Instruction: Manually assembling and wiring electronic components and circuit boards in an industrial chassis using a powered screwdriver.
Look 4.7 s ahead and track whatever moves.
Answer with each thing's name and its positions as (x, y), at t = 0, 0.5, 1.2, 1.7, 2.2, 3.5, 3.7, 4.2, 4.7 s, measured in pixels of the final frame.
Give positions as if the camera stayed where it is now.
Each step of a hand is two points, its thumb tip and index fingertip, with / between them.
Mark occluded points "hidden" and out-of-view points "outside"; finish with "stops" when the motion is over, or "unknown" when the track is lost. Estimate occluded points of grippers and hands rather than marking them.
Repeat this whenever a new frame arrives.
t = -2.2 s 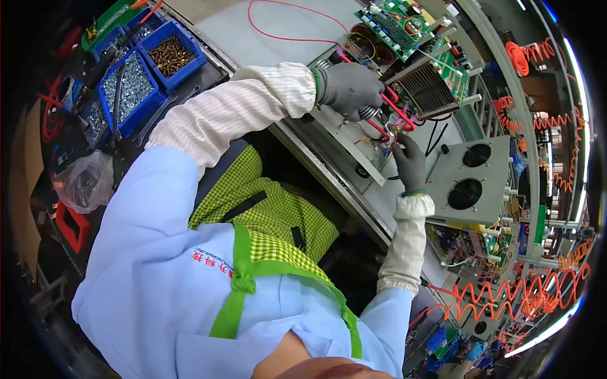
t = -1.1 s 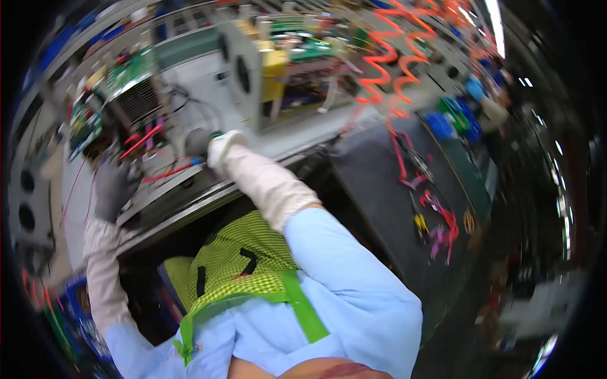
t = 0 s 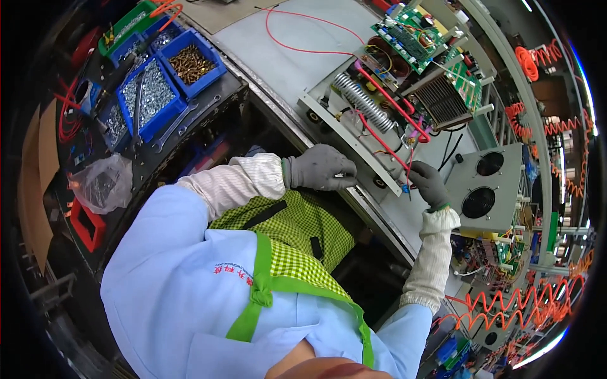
short thick red cable: (382, 142) (446, 220) outside outside outside hidden hidden hidden hidden
small blue wired component: (405, 189) (405, 189) (405, 189) (405, 189) (405, 189) hidden hidden (371, 177) (402, 144)
left hand: (351, 184)/(347, 175) (343, 200)/(346, 196) (337, 220)/(345, 209) (344, 217)/(353, 214) (363, 224)/(377, 218) (377, 186)/(382, 188) (383, 168)/(387, 172) (383, 136)/(388, 142) (396, 148)/(398, 150)
right hand: (407, 174)/(405, 173) (455, 249)/(460, 247) (405, 373)/(408, 376) (414, 305)/(424, 301) (380, 221)/(377, 217) (382, 192)/(383, 190) (389, 205)/(397, 195) (385, 165)/(407, 153) (411, 151)/(418, 130)

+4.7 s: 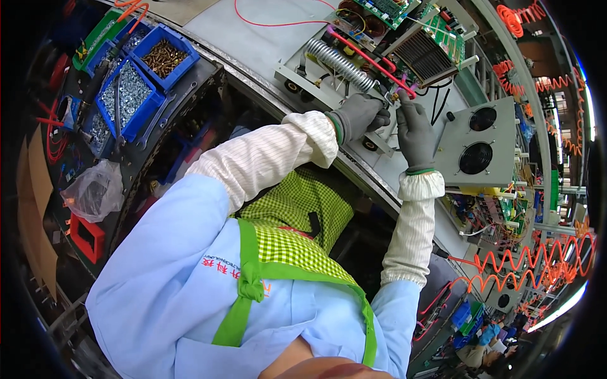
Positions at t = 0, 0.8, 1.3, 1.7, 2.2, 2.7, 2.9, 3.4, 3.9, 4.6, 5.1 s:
black pneumatic screwdriver: (439, 252) hidden hidden hidden hidden hidden hidden hidden hidden (427, 251) (514, 134)
left hand: (382, 109)/(384, 111) (380, 104)/(384, 104) (385, 112)/(391, 113) (385, 113)/(392, 111) (392, 105)/(395, 100) (394, 105)/(397, 99) (392, 104)/(397, 97) (394, 106)/(397, 101) (382, 128)/(392, 123) (372, 67)/(396, 90) (374, 68)/(396, 85)
right hand: (398, 110)/(402, 88) (395, 105)/(395, 93) (396, 100)/(396, 93) (393, 97)/(398, 94) (389, 92)/(396, 98) (400, 98)/(399, 95) (396, 95)/(400, 93) (397, 91)/(401, 92) (428, 179)/(411, 175) (414, 236)/(419, 233) (506, 111)/(523, 108)

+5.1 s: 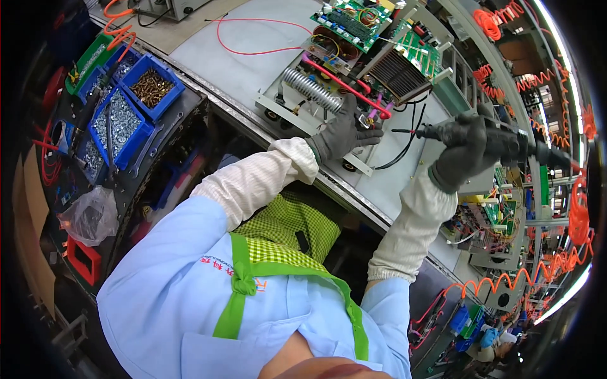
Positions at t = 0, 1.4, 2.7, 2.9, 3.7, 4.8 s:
black pneumatic screwdriver: (488, 142) (457, 102) (448, 102) (454, 100) (456, 97) (451, 102)
medium open-end wrench: (145, 150) (145, 150) (145, 150) (151, 140) (277, 144) (345, 144)
left hand: (349, 91)/(372, 105) (349, 93)/(378, 115) (184, 142)/(182, 132) (151, 158)/(147, 153) (272, 166)/(272, 171) (340, 159)/(353, 152)
right hand: (478, 121)/(497, 115) (443, 86)/(450, 75) (453, 85)/(448, 77) (452, 85)/(450, 77) (444, 83)/(447, 75) (447, 86)/(442, 80)

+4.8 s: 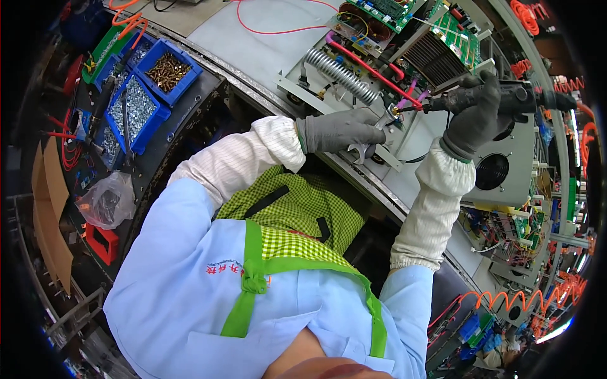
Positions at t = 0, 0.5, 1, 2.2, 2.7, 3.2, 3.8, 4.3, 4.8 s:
black pneumatic screwdriver: (493, 99) (496, 103) (496, 100) (428, 259) (423, 254) (429, 258) (426, 254) stops
medium open-end wrench: (374, 135) (374, 134) (376, 135) (184, 112) (172, 120) (171, 117) (162, 133) stops
small combination wrench: (182, 117) (182, 117) (182, 117) (182, 117) (182, 117) (182, 117) (182, 117) (188, 110) (191, 90)
left hand: (367, 150)/(382, 143) (365, 151)/(380, 144) (366, 150)/(382, 141) (183, 120)/(179, 117) (174, 127)/(164, 124) (166, 126)/(167, 120) (84, 119)/(83, 117) (189, 121)/(190, 111) (191, 94)/(186, 89)
right hand: (490, 80)/(484, 72) (491, 84)/(485, 70) (493, 84)/(488, 71) (430, 250)/(435, 249) (421, 247)/(416, 250) (425, 246)/(419, 247) (371, 208)/(368, 207) (340, 189)/(341, 182) (426, 298)/(432, 298)

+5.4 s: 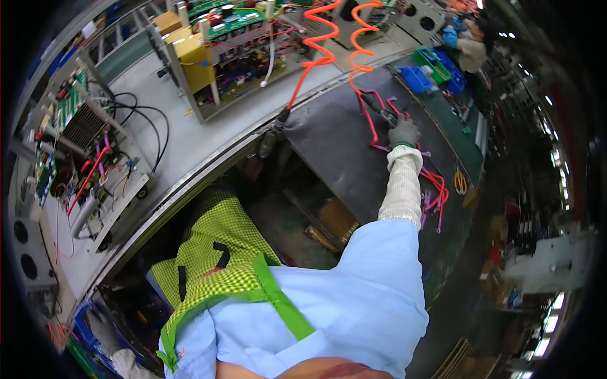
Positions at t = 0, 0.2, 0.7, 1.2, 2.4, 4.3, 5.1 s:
silver pneumatic screwdriver with long bit: (387, 116) (382, 114) (494, 65) hidden hidden hidden hidden
small combination wrench: (101, 285) (97, 273) (89, 232) (90, 225) hidden hidden hidden
left hand: (96, 312)/(86, 307) (90, 295)/(83, 287) (88, 244)/(91, 229) (88, 227)/(83, 212) (96, 214)/(86, 202) (80, 208)/(80, 197) (84, 210)/(81, 200)
right hand: (396, 129)/(401, 118) (390, 121)/(392, 114) (476, 64)/(475, 59) unknown

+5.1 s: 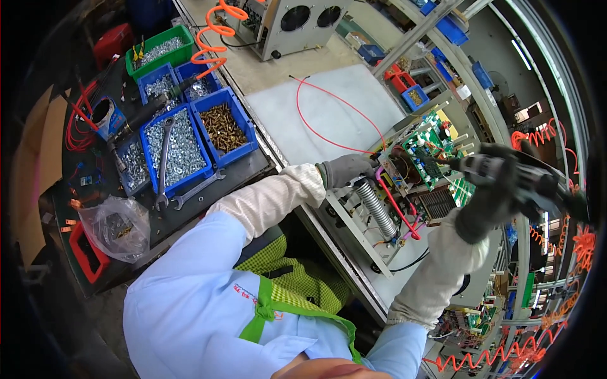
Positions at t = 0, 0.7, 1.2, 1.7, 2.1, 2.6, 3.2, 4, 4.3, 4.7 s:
silver pneumatic screwdriver with long bit: (510, 176) (512, 213) (505, 203) (505, 197) (504, 194) (505, 192) (506, 196) (515, 189) (532, 247) (512, 228)
left hand: (367, 183)/(376, 179) (370, 195)/(380, 196) (377, 190)/(381, 195) (379, 191)/(382, 194) (378, 192)/(381, 196) (381, 190)/(382, 194) (381, 189)/(382, 195) (343, 200)/(357, 195) (333, 186)/(338, 179) (331, 181)/(335, 176)
right hand: (518, 162)/(521, 141) (517, 203)/(520, 188) (507, 189)/(506, 177) (508, 184)/(505, 174) (509, 184)/(506, 174) (508, 181)/(507, 171) (511, 181)/(507, 175) (519, 187)/(526, 179) (549, 243)/(548, 221) (521, 221)/(518, 208)

